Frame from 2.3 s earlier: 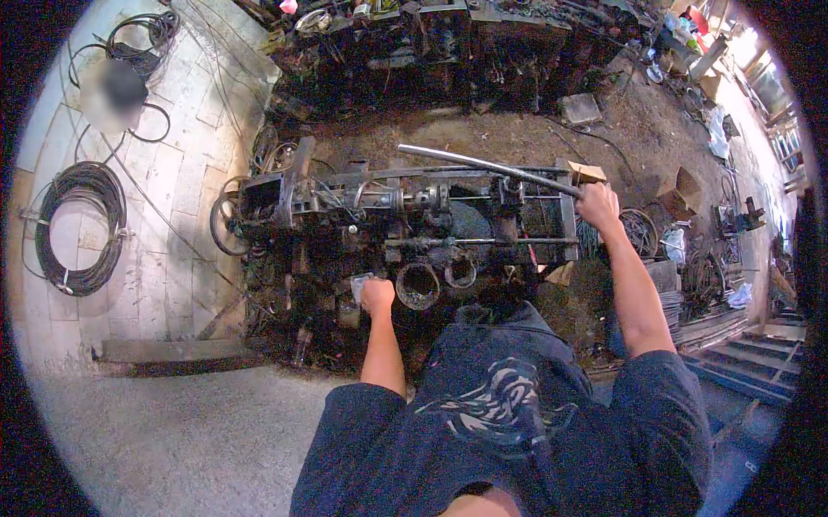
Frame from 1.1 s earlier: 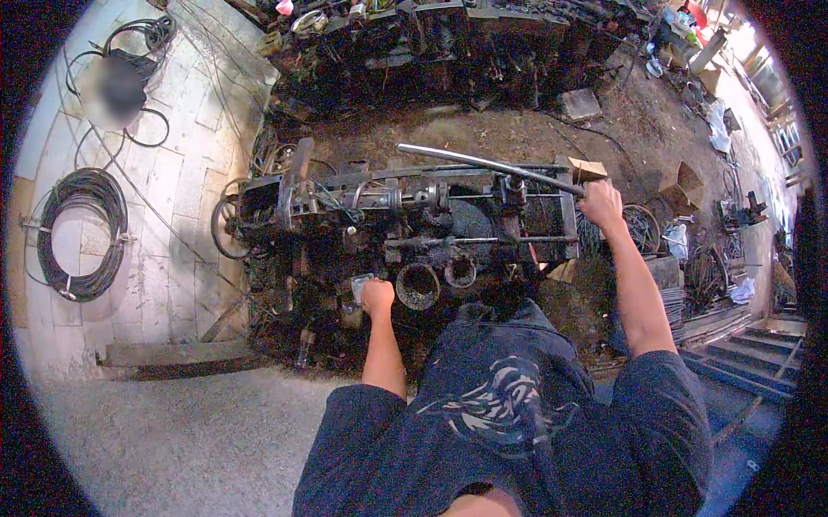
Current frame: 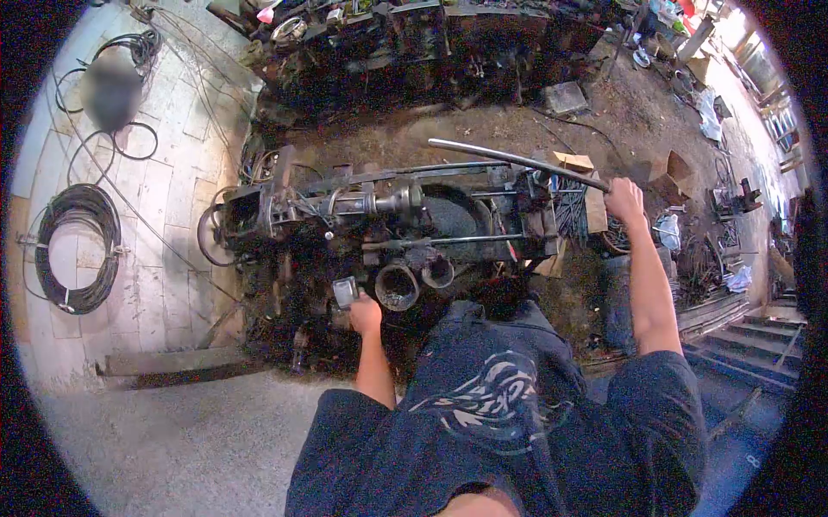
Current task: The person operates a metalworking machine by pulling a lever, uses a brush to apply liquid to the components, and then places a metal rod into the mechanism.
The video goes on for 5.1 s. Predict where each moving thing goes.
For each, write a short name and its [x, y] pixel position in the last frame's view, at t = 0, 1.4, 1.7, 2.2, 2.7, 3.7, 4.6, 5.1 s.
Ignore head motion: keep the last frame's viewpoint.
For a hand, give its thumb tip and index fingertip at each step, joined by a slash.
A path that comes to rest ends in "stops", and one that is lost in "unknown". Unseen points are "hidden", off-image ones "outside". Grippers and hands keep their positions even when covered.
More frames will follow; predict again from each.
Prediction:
long silver handle bar: [530, 163] [553, 168] [564, 167] [533, 171] [543, 173] [543, 173] [543, 177] [546, 170]
thin steel rod: [498, 194] hidden [660, 174] [660, 174] [660, 174] [690, 175] hidden hidden
dark sliding vise carriage: [533, 202] [539, 200] [555, 199] [530, 200] stops
left hand: [365, 293]/[360, 303] [452, 329]/[449, 327] [443, 256]/[440, 254] [454, 261]/[458, 263] [453, 307]/[452, 307] [485, 324]/[480, 327] [515, 304]/[510, 309] [604, 286]/[599, 288]
right hand: [610, 195]/[614, 192] [490, 174]/[497, 171] [635, 167]/[633, 161] [580, 253]/[580, 250] [568, 194]/[563, 185] [602, 206]/[598, 199] [633, 296]/[632, 299] [642, 328]/[640, 329]

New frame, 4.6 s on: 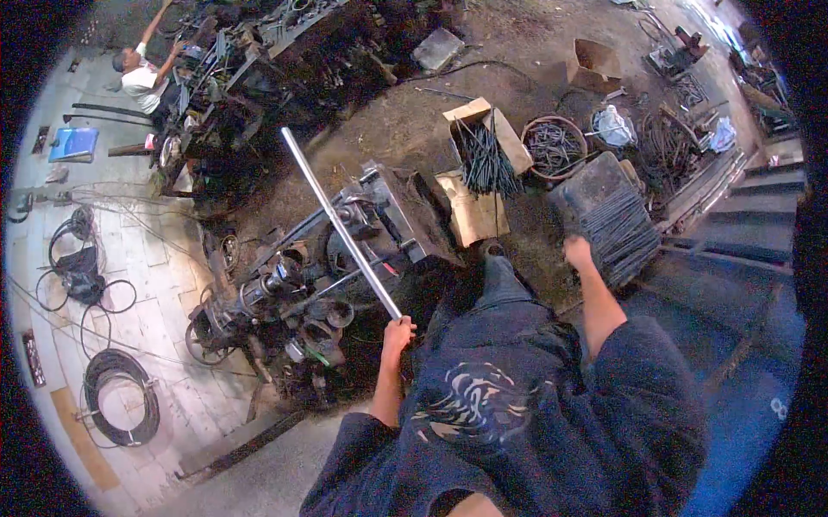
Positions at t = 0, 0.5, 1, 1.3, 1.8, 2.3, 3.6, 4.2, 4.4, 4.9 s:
thin steel rod: hidden hidden hidden hidden [632, 207] [577, 213] [423, 170] [418, 180] [426, 184] [431, 186]
left hand: [409, 318]/[411, 321] [502, 261]/[499, 263] [567, 213]/[564, 218] [572, 208]/[568, 213] [562, 207]/[557, 210] [514, 193]/[524, 193] [399, 277]/[404, 275] [338, 261]/[336, 257] [339, 250]/[334, 245] [348, 245]/[341, 233]
right hand: [565, 241]/[567, 244] [592, 270]/[592, 271] [597, 228]/[595, 231] [582, 229]/[580, 232] [616, 226]/[613, 231] [631, 233]/[629, 247] [482, 127]/[468, 136] [474, 141]/[463, 149] [483, 152]/[472, 159] [487, 153]/[476, 161]

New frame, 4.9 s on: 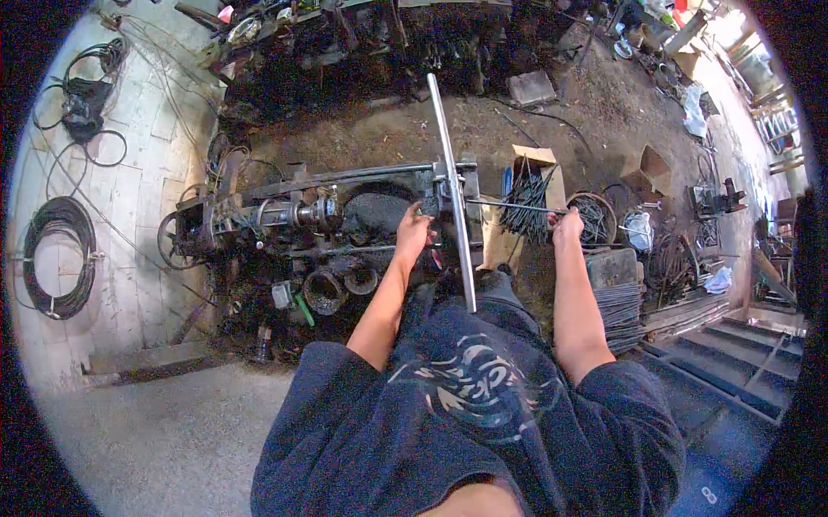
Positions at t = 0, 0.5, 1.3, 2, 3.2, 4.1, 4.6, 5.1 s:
long silver handle bar: [454, 185] [454, 185] [454, 185] [454, 185] [454, 193] [452, 194] [447, 177] [438, 179]
thin steel rod: [515, 206] [462, 198] [444, 199] [443, 198] stops
left hand: [425, 218]/[420, 203] [419, 219]/[404, 200] [405, 221]/[378, 206] [406, 227]/[378, 210] [406, 280]/[379, 273] [389, 303]/[373, 296] [346, 289]/[344, 279] [313, 149]/[316, 145]
right hand: [575, 205]/[562, 206] [517, 196]/[517, 193] [505, 217]/[512, 196] [506, 221]/[513, 196] [446, 105]/[429, 96] [615, 224]/[612, 217] [577, 200]/[577, 192] [534, 180]/[546, 198]

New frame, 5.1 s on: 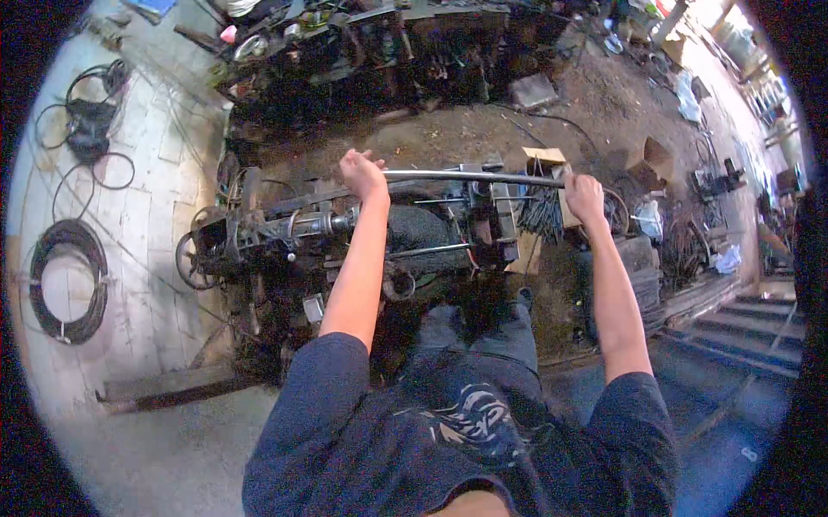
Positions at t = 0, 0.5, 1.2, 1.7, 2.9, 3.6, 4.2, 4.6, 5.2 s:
small pink-handled brush: [470, 255] [470, 255] [470, 255] [473, 260] [379, 313] [373, 313] [376, 316] [372, 318] [370, 323]
left hand: [353, 152]/[355, 150] [376, 111]/[381, 108] [400, 89]/[406, 91] [354, 217]/[346, 206] [340, 311]/[352, 307] [333, 307]/[344, 304] stops
right hand: [564, 171]/[576, 189] [564, 212]/[563, 224] [563, 218]/[562, 231] [477, 268]/[483, 266] [385, 317]/[388, 312] [375, 321]/[380, 325] [373, 327]/[380, 327] stops

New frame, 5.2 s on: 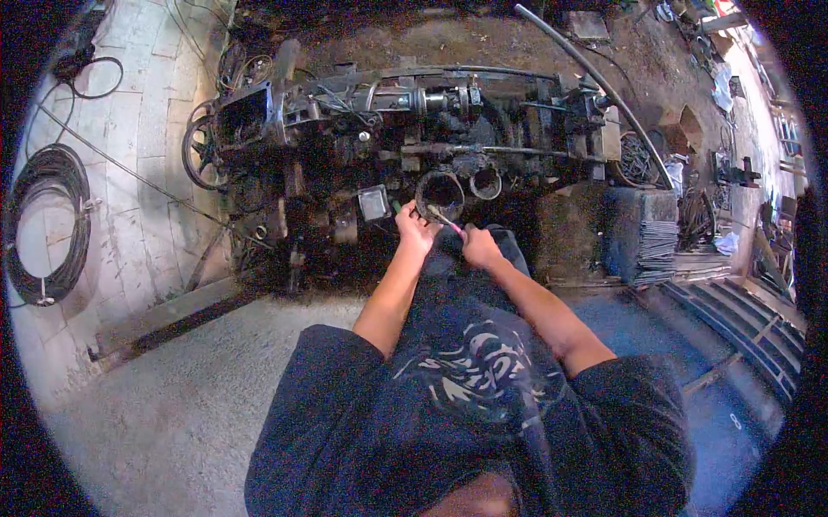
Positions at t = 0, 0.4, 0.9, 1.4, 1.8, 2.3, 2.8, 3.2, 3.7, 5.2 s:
small pink-handled brush: [449, 224] [447, 223] [450, 225] [560, 142] [572, 125] [558, 126] [527, 123] [508, 115] [534, 131] [485, 122]
left hand: [411, 202]/[423, 199] [411, 200]/[421, 198] [415, 199]/[427, 197] [419, 200]/[430, 200] [414, 205]/[424, 202] [418, 205]/[425, 210] [420, 209]/[419, 219] [421, 207]/[425, 216] [426, 209]/[427, 222] [428, 204]/[429, 208]
right hand: [463, 233]/[466, 233] [461, 235]/[466, 237] [469, 242]/[469, 241] [563, 155]/[561, 165] [575, 137]/[569, 148] [561, 145]/[557, 155] [532, 139]/[528, 147] [517, 129]/[514, 137] [538, 127]/[530, 139] [493, 135]/[487, 140]

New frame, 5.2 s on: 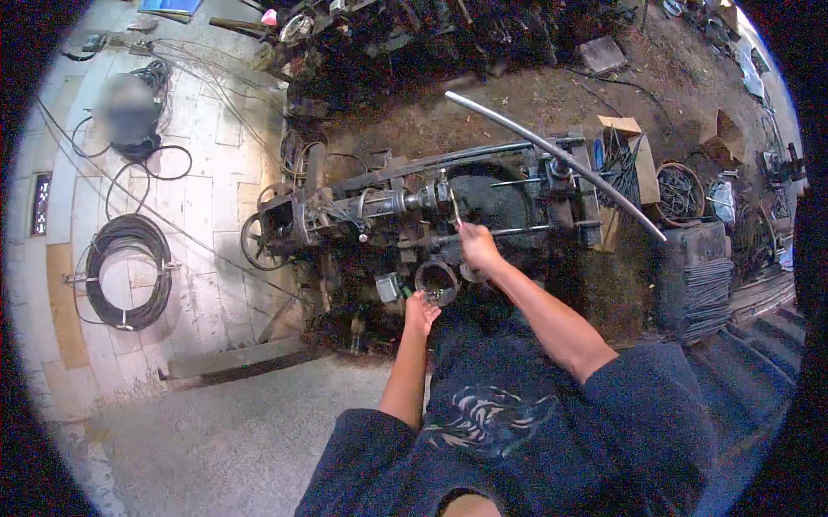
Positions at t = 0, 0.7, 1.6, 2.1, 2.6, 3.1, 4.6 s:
small pink-handled brush: [457, 213] [453, 225] [560, 243] [562, 243] [563, 242] [565, 242] hidden
dark slim metal tool: hidden hidden hidden hidden [571, 280] [576, 284] [293, 277]
left hand: [421, 290]/[428, 292] [422, 289]/[427, 299] [419, 292]/[430, 294] [422, 293]/[432, 294] [421, 295]/[429, 294] [414, 292]/[420, 292] [240, 246]/[241, 252]
right hand: [457, 227]/[456, 232] [455, 234]/[453, 245] [573, 254]/[572, 254] [572, 244]/[575, 242] [571, 306]/[577, 306] [577, 311]/[576, 310] [277, 255]/[281, 243]

